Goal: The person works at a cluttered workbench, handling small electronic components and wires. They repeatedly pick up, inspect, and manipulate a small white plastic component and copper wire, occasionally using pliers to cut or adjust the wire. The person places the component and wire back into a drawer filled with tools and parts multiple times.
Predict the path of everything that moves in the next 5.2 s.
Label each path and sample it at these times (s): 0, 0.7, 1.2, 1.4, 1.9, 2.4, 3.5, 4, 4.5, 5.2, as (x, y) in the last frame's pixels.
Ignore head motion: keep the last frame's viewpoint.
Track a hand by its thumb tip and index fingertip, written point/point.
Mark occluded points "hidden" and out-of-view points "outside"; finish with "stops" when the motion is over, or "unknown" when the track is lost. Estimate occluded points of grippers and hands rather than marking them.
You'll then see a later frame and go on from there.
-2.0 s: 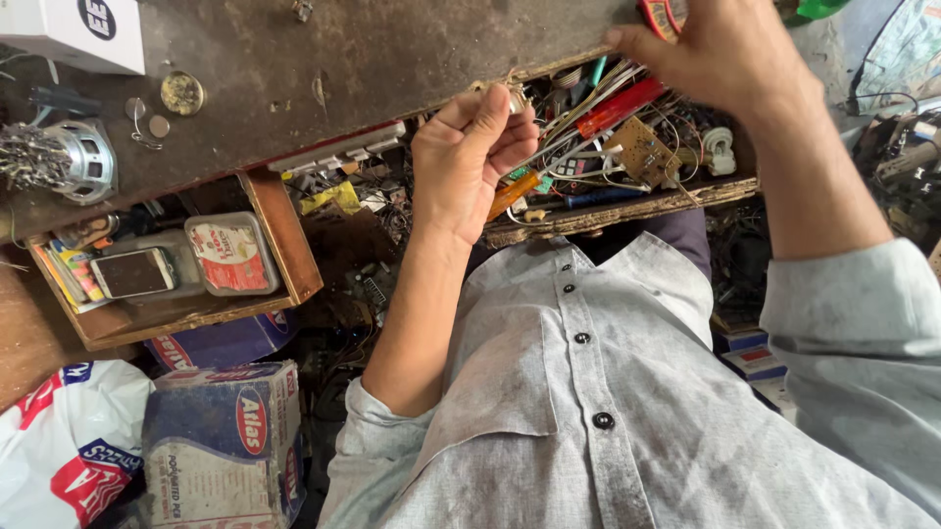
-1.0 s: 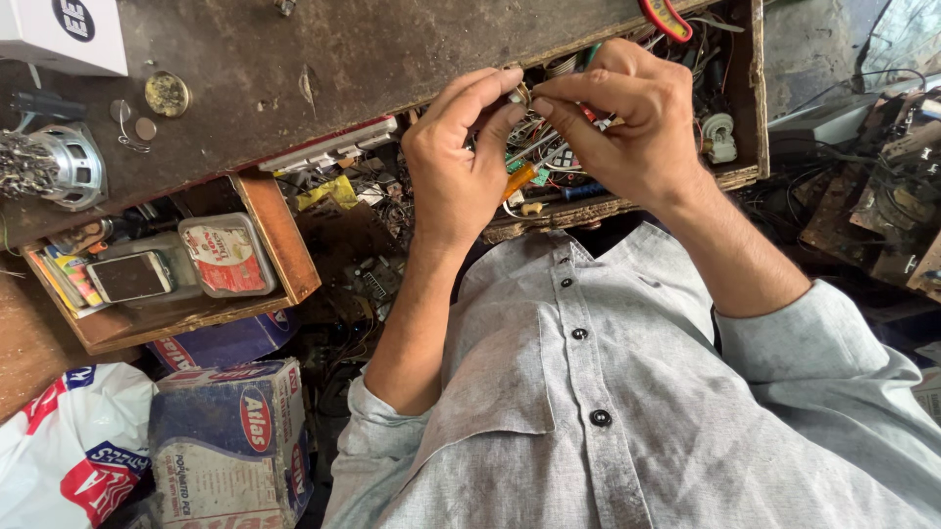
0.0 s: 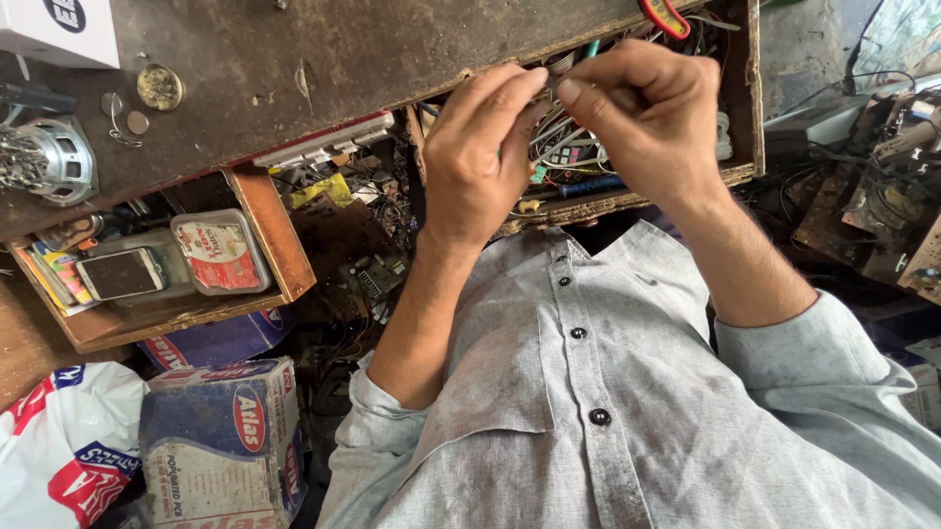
small white bobbin wound with copper wire: (544, 91) (504, 90) (482, 73) (510, 83) (530, 112) (508, 114) hidden hidden (550, 105) (468, 42)
left hand: (536, 104)/(536, 70) (523, 98)/(497, 62) (473, 77)/(468, 47) (513, 99)/(511, 72) (533, 124)/(533, 83) (519, 116)/(518, 101) (259, 179)/(284, 164) (259, 150)/(303, 143) (544, 120)/(545, 68) (457, 54)/(473, 32)
right hand: (566, 86)/(572, 83) (599, 65)/(611, 69) (618, 78)/(626, 70) (570, 119)/(574, 90) (553, 112)/(554, 104) (559, 88)/(565, 84) (636, 46)/(629, 41) (618, 45)/(616, 52) (592, 51)/(593, 56) (646, 67)/(644, 63)

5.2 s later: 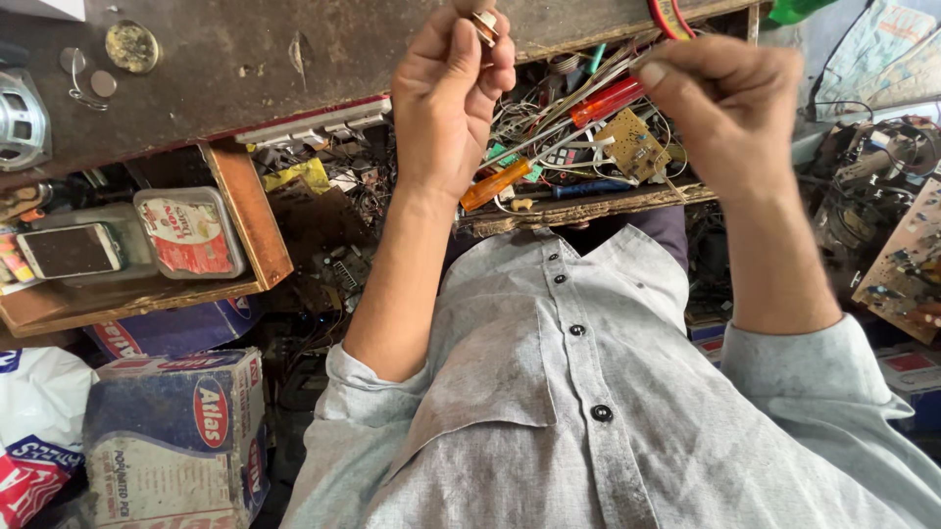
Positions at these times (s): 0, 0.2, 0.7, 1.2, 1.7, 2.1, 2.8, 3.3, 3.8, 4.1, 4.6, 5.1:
small white bobbin wound with copper wire: (484, 26) (518, 43) (548, 46) (564, 19) (548, 1) (556, 19) (566, 15) (577, 74) (539, 52) (542, 77) (523, 52) (496, 37)
left hand: (472, 37)/(489, 17) (508, 50)/(518, 27) (539, 76)/(552, 27) (561, 46)/(572, 13) (558, 23)/outside (567, 35)/(566, 8) (553, 36)/(563, 5) (580, 80)/(580, 41) (553, 70)/(553, 33) (571, 90)/(566, 34) (523, 69)/(522, 25) (513, 53)/(506, 26)
right hand: (654, 66)/(651, 62) (608, 90)/(613, 54) (562, 64)/(567, 54) (607, 37)/(614, 40) (624, 23)/(631, 24) (581, 63)/(584, 49) (640, 25)/(633, 20) (581, 54)/(577, 42) (585, 55)/(591, 51) (580, 53)/(592, 47) (617, 21)/(636, 30) (659, 12)/(671, 13)

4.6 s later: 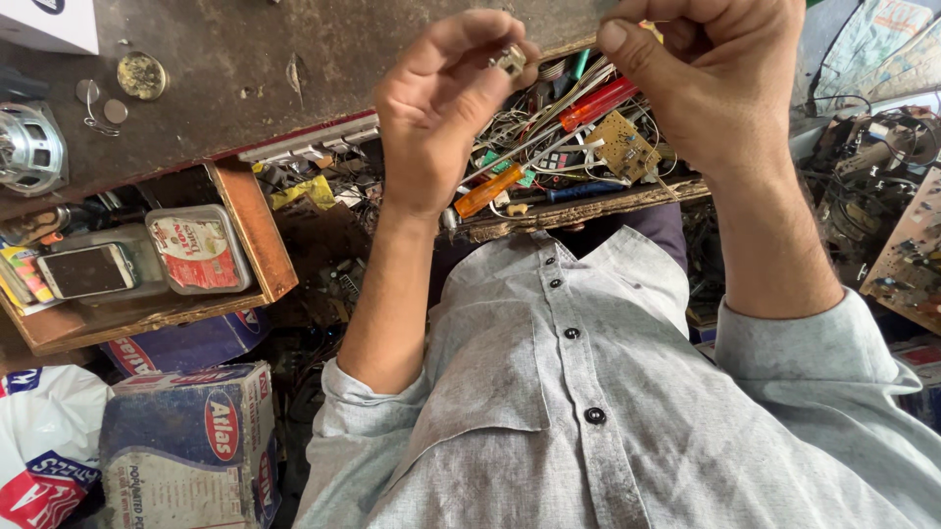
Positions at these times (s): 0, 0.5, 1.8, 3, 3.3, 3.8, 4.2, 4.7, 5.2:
small white bobbin wound with copper wire: (509, 62) (483, 48) (500, 48) (521, 49) (538, 48) (538, 90) (545, 95) (548, 121) (553, 115)
left hand: (510, 78)/(507, 36) (500, 62)/(492, 37) (490, 79)/(492, 42) (518, 69)/(508, 32) (524, 65)/(520, 27) (529, 93)/(536, 79) (533, 108)/(536, 97) (534, 103)/(536, 101) (522, 108)/(525, 106)
right hand: (600, 27)/(619, 36) (642, 16)/(654, 17) (585, 59)/(580, 61) (535, 79)/(531, 69) (545, 76)/(539, 74) (572, 63)/(578, 54) (574, 87)/(573, 77) (576, 72)/(568, 81) unknown

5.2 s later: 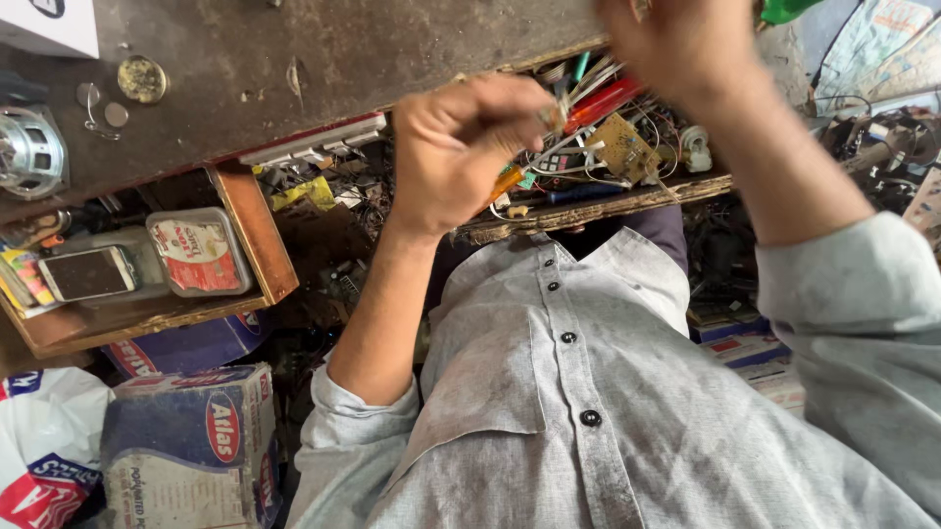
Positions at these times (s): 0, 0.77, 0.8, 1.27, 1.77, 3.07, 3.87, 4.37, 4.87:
small white bobbin wound with copper wire: (556, 115) (513, 59) (528, 80) (563, 104) (540, 102) (523, 62) (538, 43) (566, 96) (567, 107)
left hand: (525, 108)/(529, 105) (505, 64)/(517, 59) (514, 74)/(524, 70) (541, 106)/(548, 100) (520, 109)/(521, 103) (513, 72)/(516, 71) (521, 61)/(518, 43) (552, 105)/(555, 93) (549, 107)/(552, 99)

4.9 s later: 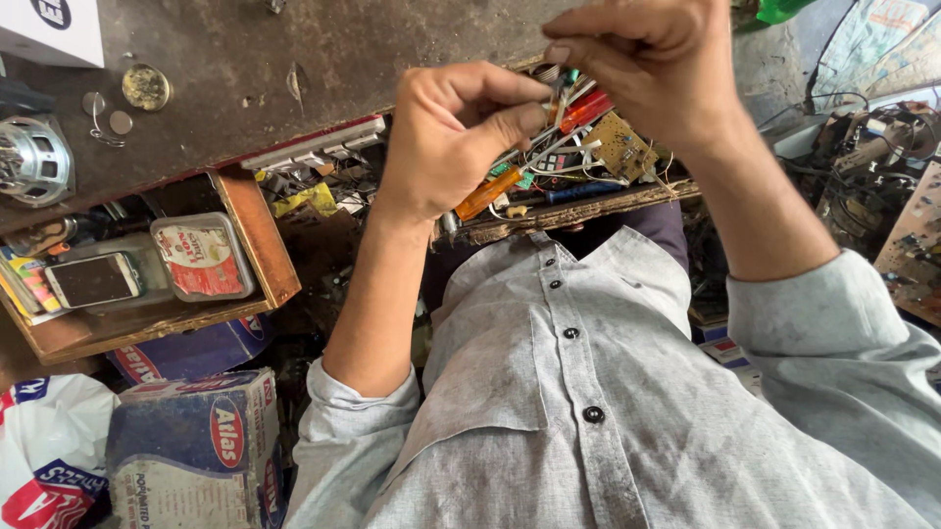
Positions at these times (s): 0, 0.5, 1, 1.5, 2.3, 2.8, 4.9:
small white bobbin wound with copper wire: (557, 106) (568, 112) (583, 118) (579, 144) (498, 39) (506, 30) (500, 0)
left hand: (540, 106)/(542, 98) (544, 105)/(548, 110) (550, 129)/(552, 127) (551, 148)/(555, 140) (488, 50)/(486, 39) (494, 44)/(492, 29) (482, 17)/outside
right hand: (554, 58)/(556, 59) (581, 40)/(589, 55) (574, 15)/(591, 39) outside/(630, 11) (525, 115)/(537, 43) (546, 115)/(533, 105) (588, 96)/outside

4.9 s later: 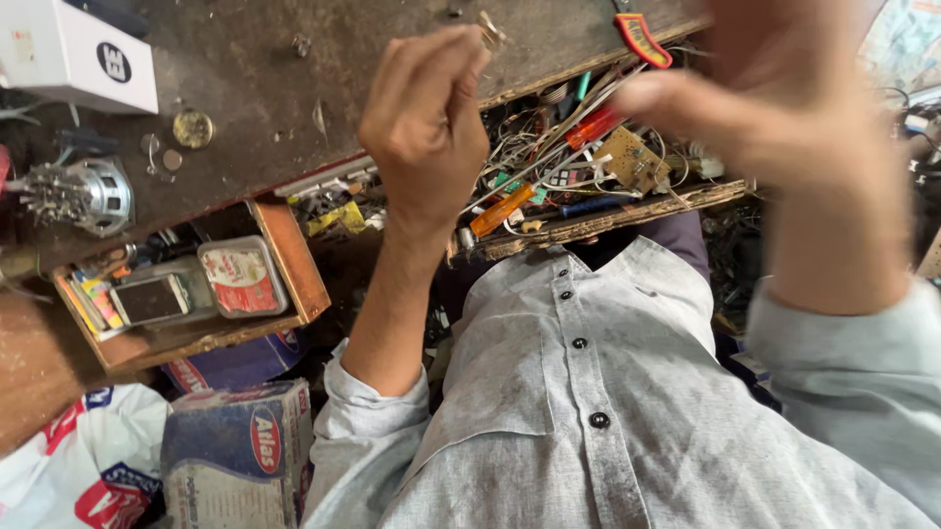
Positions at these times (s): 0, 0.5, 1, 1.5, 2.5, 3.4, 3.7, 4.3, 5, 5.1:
small white bobbin wound with copper wire: (490, 32) (536, 96) (539, 110) (544, 106) (515, 75) (512, 56) (597, 133) (523, 40) (509, 41) (533, 80)
left hand: (474, 48)/(476, 28) (510, 98)/(514, 87) (516, 96)/(518, 99) (517, 104)/(520, 102) (502, 83)/(505, 74) (492, 68)/(494, 64) (559, 132)/(565, 130) (504, 62)/(503, 47) (501, 55)/(503, 51) (519, 76)/(528, 74)
right hand: (564, 122)/outside (550, 51)/(557, 44) (561, 10)/(573, 20) (604, 4)/(606, 28) (538, 56)/(545, 49) (568, 152)/(562, 150) unknown

